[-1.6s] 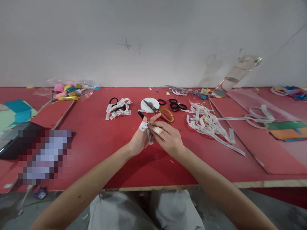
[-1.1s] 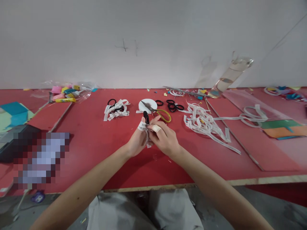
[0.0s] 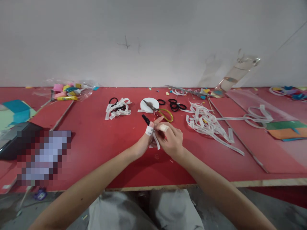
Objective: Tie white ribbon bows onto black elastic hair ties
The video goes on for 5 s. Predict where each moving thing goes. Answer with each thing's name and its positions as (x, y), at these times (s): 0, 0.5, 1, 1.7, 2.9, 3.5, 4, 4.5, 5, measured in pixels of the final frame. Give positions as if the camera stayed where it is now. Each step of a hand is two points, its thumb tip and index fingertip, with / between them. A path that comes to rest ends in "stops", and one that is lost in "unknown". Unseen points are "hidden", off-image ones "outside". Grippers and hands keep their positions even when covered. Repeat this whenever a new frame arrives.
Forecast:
black elastic hair tie: (146, 119) (147, 120) (147, 118) (145, 116) (146, 116) (157, 126) (160, 127) (159, 130) (157, 131)
white printed ribbon: (151, 132) (151, 132) (147, 130) (148, 128) (151, 127) (148, 139) (147, 134) stops
left hand: (153, 120)/(164, 119) (152, 120)/(165, 120) (149, 117)/(163, 119) (149, 119)/(159, 116) (146, 114)/(165, 123) (152, 128)/(154, 145) (149, 120)/(156, 137) (149, 117)/(155, 137) (146, 119)/(161, 123)
right hand: (156, 129)/(154, 130) (156, 130)/(155, 130) (155, 133)/(152, 128) (157, 130)/(157, 129) (157, 133)/(158, 132) (159, 127)/(156, 119) (164, 131)/(164, 126) (159, 133)/(157, 130) (154, 135)/(157, 126)

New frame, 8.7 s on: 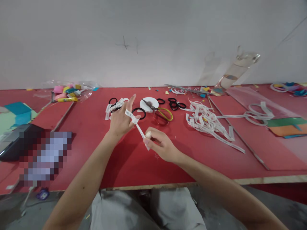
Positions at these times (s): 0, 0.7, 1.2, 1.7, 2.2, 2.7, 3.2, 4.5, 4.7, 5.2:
black elastic hair tie: (139, 114) (153, 129) (153, 133) (154, 125) (153, 131) (153, 128) (151, 121) (151, 121) (152, 122) (155, 127)
white printed ribbon: (136, 122) (146, 139) (145, 141) (148, 137) (146, 140) (147, 137) (147, 131) (148, 131) (147, 128) (149, 134)
left hand: (141, 116)/(134, 95) (151, 130)/(158, 113) (151, 141)/(158, 113) (149, 115)/(157, 116) (153, 137)/(153, 107) (147, 121)/(156, 117) (145, 112)/(157, 119) (147, 114)/(154, 116) (151, 118)/(154, 113) (154, 132)/(158, 114)
right hand: (145, 139)/(150, 148) (155, 135)/(146, 148) (147, 146)/(148, 148) (146, 138)/(152, 143) (145, 140)/(146, 142) (147, 139)/(147, 145) (150, 135)/(151, 139) (148, 134)/(152, 140) (156, 124)/(150, 125) (150, 131)/(151, 126)

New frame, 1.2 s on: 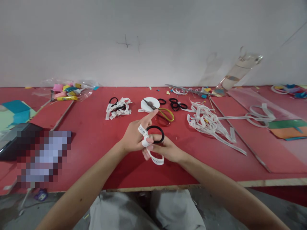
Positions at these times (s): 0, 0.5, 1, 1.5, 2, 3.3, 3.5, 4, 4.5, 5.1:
black elastic hair tie: (155, 134) (155, 126) (154, 132) (154, 129) (152, 122) (152, 121) (153, 123) (156, 127) stops
white printed ribbon: (147, 142) (149, 138) (147, 141) (148, 137) (147, 131) (149, 131) (148, 129) (149, 135) stops
left hand: (153, 142)/(160, 114) (150, 116)/(158, 116) (155, 139)/(154, 108) (149, 121)/(157, 117) (146, 113)/(158, 120) (148, 115)/(155, 117) (153, 119)/(155, 114) (155, 133)/(159, 114) (156, 132)/(159, 112) (154, 133)/(158, 119)
right hand: (148, 147)/(149, 150) (147, 139)/(153, 144) (146, 141)/(147, 143) (148, 140)/(148, 146) (150, 136)/(152, 140) (148, 134)/(153, 141) (157, 125)/(151, 126) (151, 131)/(152, 127) stops

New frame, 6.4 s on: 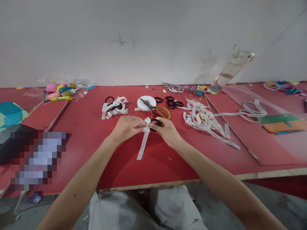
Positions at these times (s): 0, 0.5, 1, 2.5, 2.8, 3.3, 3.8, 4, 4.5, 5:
black elastic hair tie: (156, 124) (154, 126) (154, 127) (159, 119) (159, 119) (158, 120) (158, 124) (158, 123) (155, 131) (156, 131)
white printed ribbon: (147, 130) (145, 130) (144, 131) (151, 125) (152, 125) (151, 127) (151, 128) stops
left hand: (145, 126)/(145, 127) (143, 127)/(146, 128) (143, 129)/(146, 130) (154, 127)/(154, 129) (154, 126)/(154, 129) (148, 121)/(148, 120) (144, 123)/(145, 123) (143, 123)/(145, 123) (145, 122)/(146, 121) (146, 121)/(150, 120)
right hand: (149, 124)/(152, 125) (148, 127)/(151, 127) (148, 127)/(151, 127) (153, 120)/(155, 119) (153, 119)/(155, 118) (153, 121)/(153, 115) (149, 124)/(150, 121) (149, 123)/(150, 121) (150, 123)/(152, 124) (152, 121)/(153, 123)

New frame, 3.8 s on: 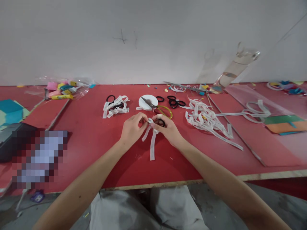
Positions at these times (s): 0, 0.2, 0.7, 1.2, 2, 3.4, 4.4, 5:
black elastic hair tie: (160, 123) (160, 123) (157, 130) (158, 130) (159, 128) (163, 120) stops
white printed ribbon: (153, 128) (153, 128) (150, 130) (151, 129) (151, 127) (155, 122) stops
left hand: (145, 122)/(146, 122) (144, 122)/(146, 122) (147, 122)/(148, 120) (148, 120)/(151, 119) (146, 118)/(147, 118) (155, 125)/(153, 128) (158, 126)/(156, 128) (157, 126)/(157, 128)
right hand: (150, 123)/(151, 120) (151, 123)/(151, 120) (152, 123)/(153, 124) (154, 120)/(155, 122) (154, 119)/(156, 122) (155, 118)/(155, 115) (157, 117)/(157, 114) (157, 117)/(158, 114)

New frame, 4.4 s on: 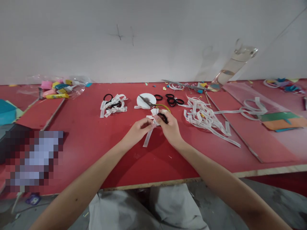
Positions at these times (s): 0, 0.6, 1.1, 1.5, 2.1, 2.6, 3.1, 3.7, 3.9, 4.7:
black elastic hair tie: (163, 118) (164, 118) (163, 118) (163, 118) (163, 118) (161, 120) (158, 125) (159, 126) (158, 130) (160, 129)
white printed ribbon: (153, 120) (154, 121) (154, 120) (154, 120) (153, 121) (155, 117) (151, 125) (153, 126) stops
left hand: (156, 125)/(155, 127) (156, 125)/(156, 127) (156, 125)/(155, 127) (157, 125)/(156, 128) (156, 124)/(154, 130) (154, 125)/(154, 125) (149, 117)/(148, 118) (150, 120)/(146, 119) (149, 121)/(147, 122) (146, 120)/(144, 121)
right hand: (156, 116)/(156, 113) (156, 115)/(156, 113) (156, 115)/(156, 112) (156, 115)/(157, 113) (154, 116)/(156, 114) (158, 114)/(157, 114) (154, 118)/(153, 117) (153, 117)/(155, 121) stops

